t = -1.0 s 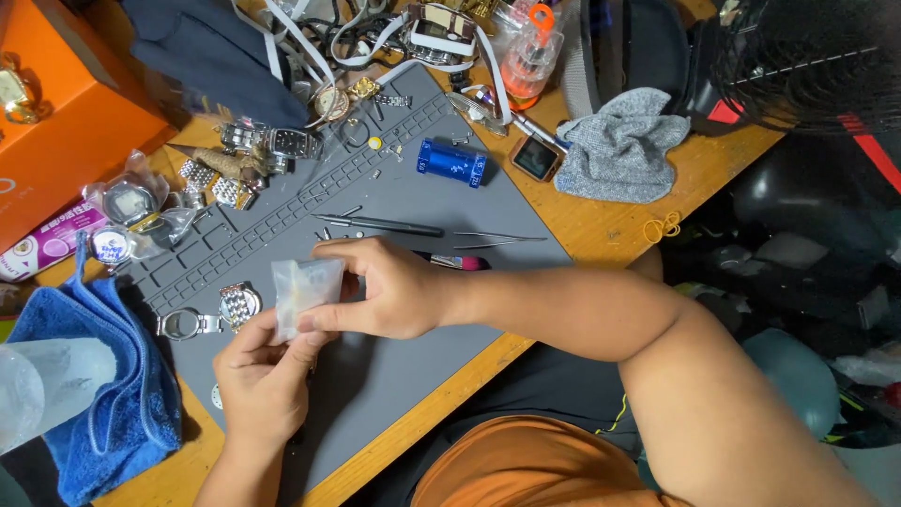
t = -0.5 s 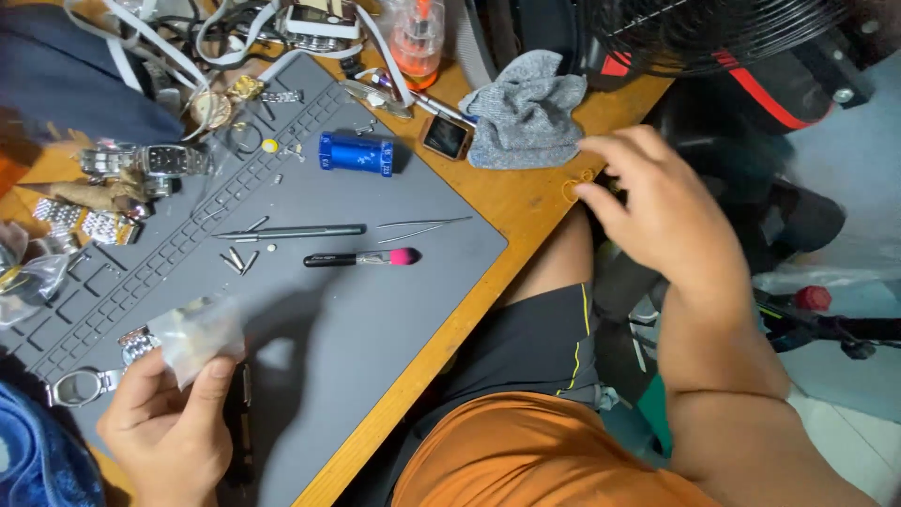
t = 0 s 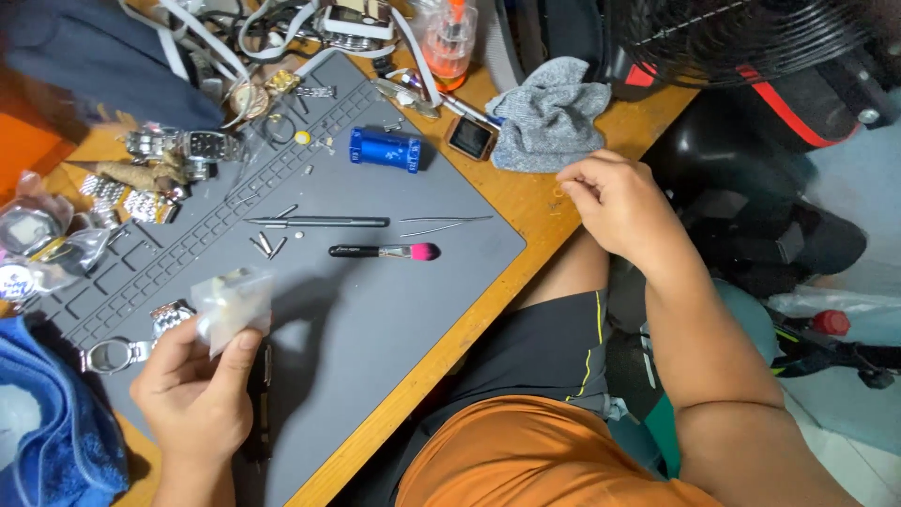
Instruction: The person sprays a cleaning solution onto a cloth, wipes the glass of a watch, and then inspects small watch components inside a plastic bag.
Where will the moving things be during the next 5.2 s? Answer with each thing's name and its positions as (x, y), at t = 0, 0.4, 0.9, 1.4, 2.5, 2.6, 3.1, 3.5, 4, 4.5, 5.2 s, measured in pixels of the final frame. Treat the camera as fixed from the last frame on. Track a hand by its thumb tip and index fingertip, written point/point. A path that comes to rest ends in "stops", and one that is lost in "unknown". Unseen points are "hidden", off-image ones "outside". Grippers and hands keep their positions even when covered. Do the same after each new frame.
small clear plastic bag of watch parts: (234, 304) (250, 302) (252, 298) (255, 294) (231, 270) (213, 269) (188, 259) (184, 261) (188, 263) (192, 268) (200, 285)
yellow rubber band: hidden hidden hidden hidden (361, 191) hidden hidden hidden hidden (227, 263) (210, 258)
left hand: (250, 336)/(222, 316) (257, 336)/(228, 310) (255, 333)/(232, 309) (256, 330)/(236, 308) (238, 316)/(216, 288) (221, 316)/(200, 293) (201, 304)/(183, 283) (197, 305)/(179, 284) (201, 307)/(181, 284) (205, 312)/(187, 287) (225, 321)/(209, 296)
right hand: (570, 184)/(561, 182) (385, 127)/(352, 46) (432, 125)/(424, 98) (423, 123)/(425, 114) (368, 163)/(350, 160) (331, 253)/(295, 206) (260, 241)/(214, 188) (274, 248)/(246, 201) (256, 230)/(277, 245) (286, 350)/(230, 297) (272, 367)/(215, 318)

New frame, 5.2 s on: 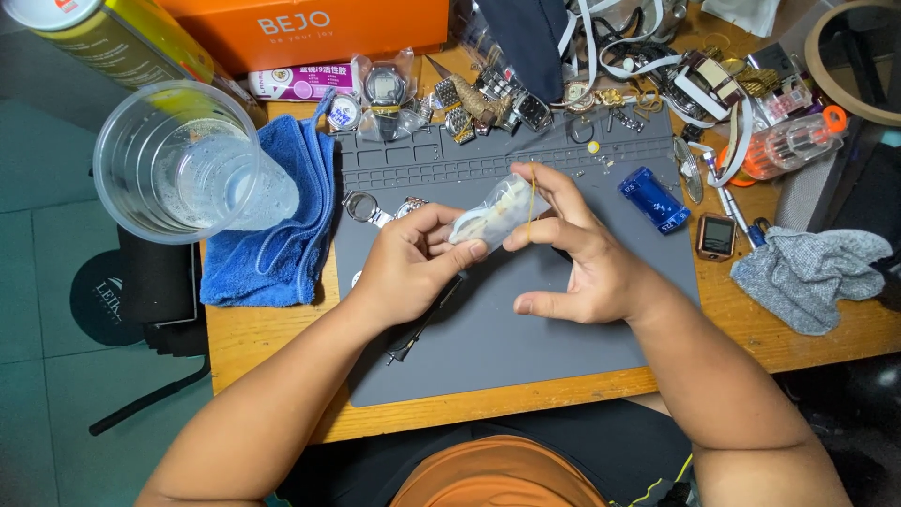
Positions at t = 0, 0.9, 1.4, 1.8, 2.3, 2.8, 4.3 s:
small clear plastic bag of watch parts: (498, 213) (510, 240) (487, 213) (494, 238) (462, 197) (522, 245) (474, 133)
yellow rubber band: (532, 201) (511, 241) (496, 235) (518, 293) (496, 260) (522, 254) (545, 186)
left hand: (481, 248)/(478, 221) (487, 265)/(492, 240) (464, 239)/(469, 227) (463, 254)/(480, 240) (428, 217)/(450, 204) (500, 276)/(502, 250) (477, 150)/(486, 150)
right hand: (511, 309)/(508, 246) (510, 321)/(516, 289) (505, 301)/(529, 276) (527, 383)/(566, 348) (511, 351)/(550, 335) (520, 261)/(575, 288) (582, 219)/(623, 259)

